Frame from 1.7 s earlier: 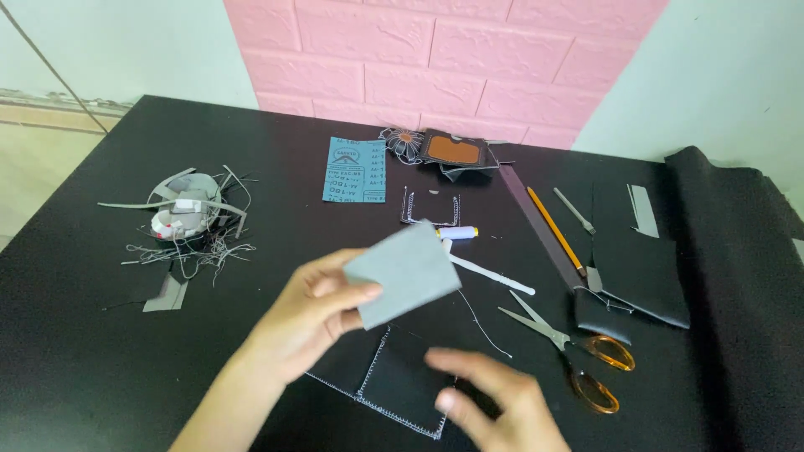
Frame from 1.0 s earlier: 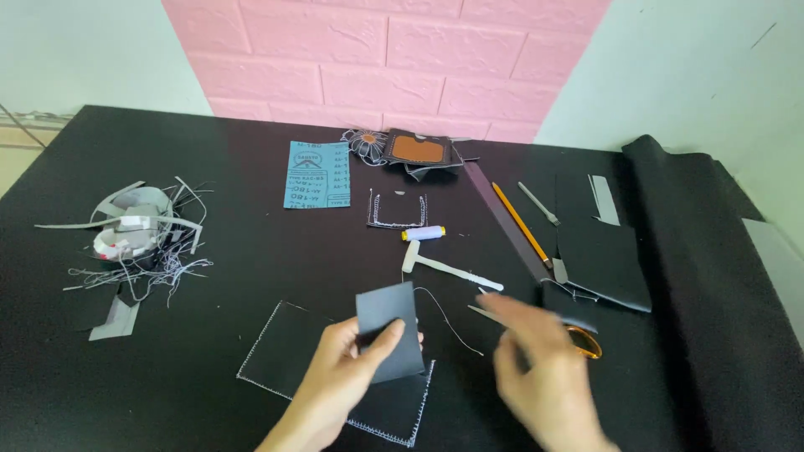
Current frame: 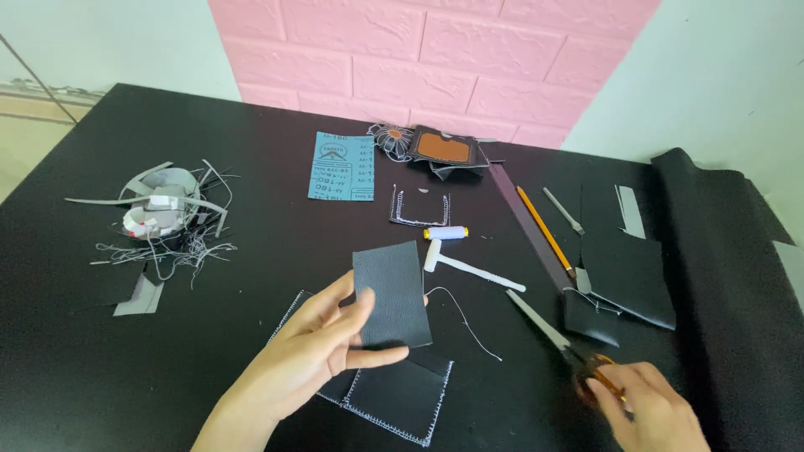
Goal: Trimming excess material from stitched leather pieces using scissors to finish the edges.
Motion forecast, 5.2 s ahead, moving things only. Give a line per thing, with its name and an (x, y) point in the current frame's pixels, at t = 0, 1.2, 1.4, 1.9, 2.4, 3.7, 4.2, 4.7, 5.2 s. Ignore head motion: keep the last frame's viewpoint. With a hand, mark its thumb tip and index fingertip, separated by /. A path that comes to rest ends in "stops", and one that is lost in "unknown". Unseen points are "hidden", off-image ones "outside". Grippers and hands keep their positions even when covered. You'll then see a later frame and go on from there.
small black leather rectangle: (391, 296) (391, 284) (390, 286) (385, 292) (382, 290) (421, 327) (418, 323) (414, 325) (405, 332)
orange-handled scissors: (572, 353) (484, 340) (446, 361) (434, 370) (432, 370) (468, 366) (465, 363) (460, 364) (448, 377)
left hand: (369, 298)/(396, 265) (393, 305)/(392, 275) (393, 303)/(394, 282) (411, 329)/(390, 290) (409, 328)/(386, 291) (425, 347)/(428, 330) (421, 341)/(424, 312) (421, 334)/(429, 322) (416, 327)/(413, 306)
right hand: (596, 392)/(597, 373) (496, 375)/(434, 370) (447, 354)/(424, 407) (435, 362)/(418, 418) (436, 370)/(419, 418) (468, 408)/(419, 373) (452, 413)/(454, 428) (449, 414)/(435, 415) (418, 421)/(430, 426)

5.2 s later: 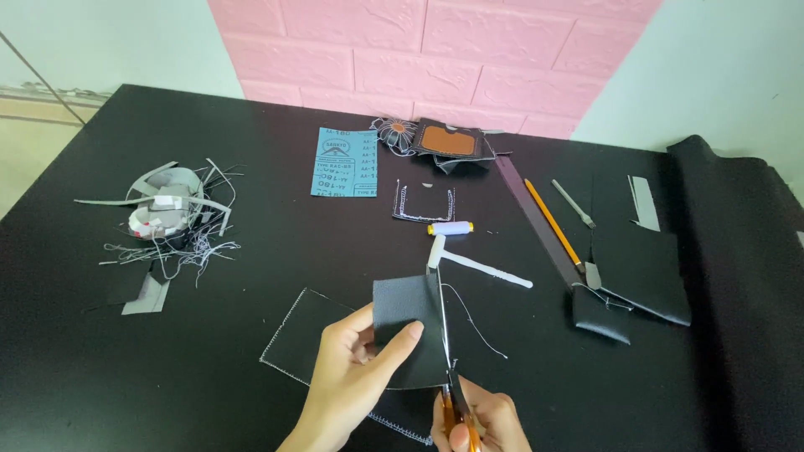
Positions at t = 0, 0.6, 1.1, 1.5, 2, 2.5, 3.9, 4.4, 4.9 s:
small black leather rectangle: (410, 331) (410, 340) (412, 345) (408, 343) (401, 340) (407, 287) (286, 248) (347, 275) (266, 262)
orange-handled scissors: (452, 379) (453, 386) (455, 387) (454, 382) (446, 381) (445, 334) (625, 293) (586, 268) (625, 279)
left hand: (421, 327)/(418, 304) (424, 335)/(426, 316) (426, 341)/(426, 312) (424, 337)/(422, 308) (416, 315)/(419, 332) (426, 278)/(427, 281) (292, 227)/(293, 241) (359, 269)/(357, 250) (277, 246)/(285, 245)
right hand: (424, 420)/(436, 425) (423, 420)/(430, 433) (443, 423)/(438, 442) (424, 423)/(435, 423) (434, 422)/(442, 447) (450, 358)/(439, 398) (662, 317)/(574, 335) (619, 292)/(538, 315) (664, 307)/(571, 323)

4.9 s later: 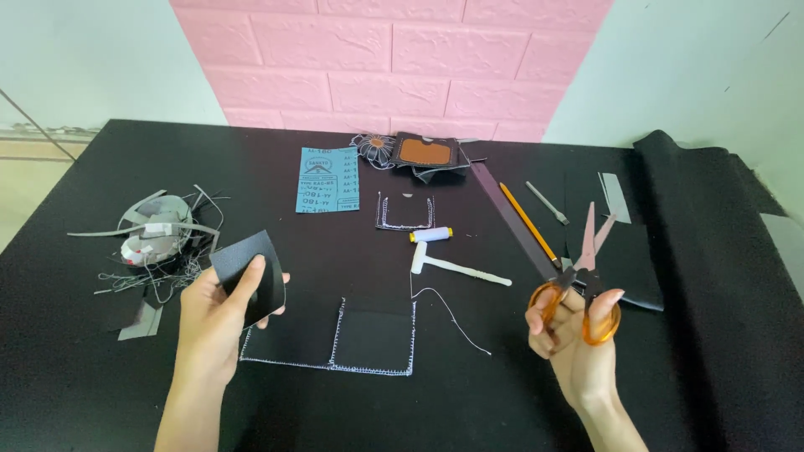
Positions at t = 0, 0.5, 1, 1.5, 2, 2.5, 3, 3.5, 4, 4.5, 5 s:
small black leather rectangle: (250, 275) (257, 279) (287, 283) (375, 258) (389, 286) (390, 290) (385, 286) (384, 286) (382, 285) (380, 285) (389, 293)
orange-handled scissors: (584, 266) (583, 266) (566, 269) (446, 269) (425, 318) (423, 321) (426, 322) (421, 322) (418, 322) (419, 323) (427, 322)
left hand: (259, 260)/(268, 258) (273, 269)/(266, 256) (298, 268)/(298, 258) (386, 241)/(386, 228) (402, 273)/(401, 254) (401, 275)/(399, 276) (395, 269)/(395, 258) (393, 273)/(387, 256) (393, 271)/(388, 256) (390, 270)/(386, 256) (401, 277)/(398, 266)
right hand: (619, 289)/(541, 312) (617, 287)/(540, 307) (597, 291)/(527, 315) (459, 290)/(423, 322) (431, 337)/(409, 361) (427, 343)/(418, 374) (432, 346)/(417, 377) (429, 345)/(423, 382) (423, 346)/(424, 384) (419, 346)/(426, 382) (422, 340)/(427, 378)

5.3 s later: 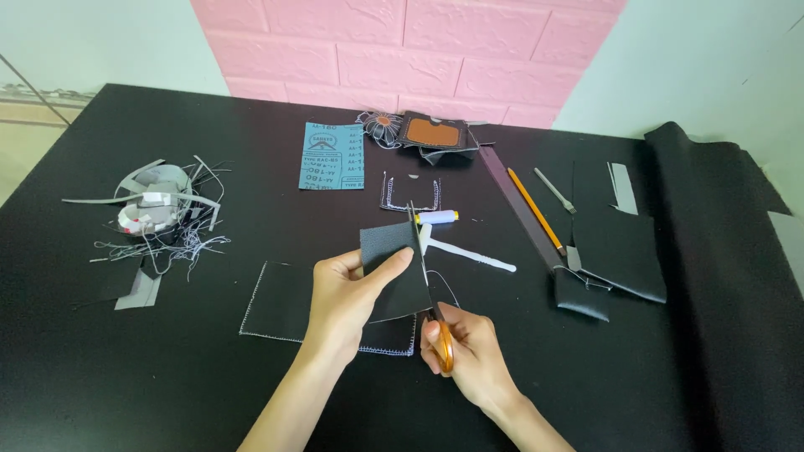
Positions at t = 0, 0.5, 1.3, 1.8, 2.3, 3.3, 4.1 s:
small black leather rectangle: (396, 271) (393, 273) (394, 279) (383, 276) (420, 297) (386, 249) (380, 243)
orange-handled scissors: (433, 303) (433, 303) (428, 298) (441, 289) (517, 269) (443, 300) (428, 316)
left hand: (407, 256)/(407, 249) (407, 258)/(405, 260) (405, 266)/(401, 265) (396, 262)/(395, 256) (425, 328)/(434, 274) (388, 256)/(390, 232) (393, 269)/(390, 237)
right hand: (429, 320)/(430, 355) (428, 318)/(434, 358) (424, 322)/(425, 356) (436, 311)/(429, 343) (453, 287)/(463, 290) (473, 332)/(428, 354) (439, 353)/(423, 371)

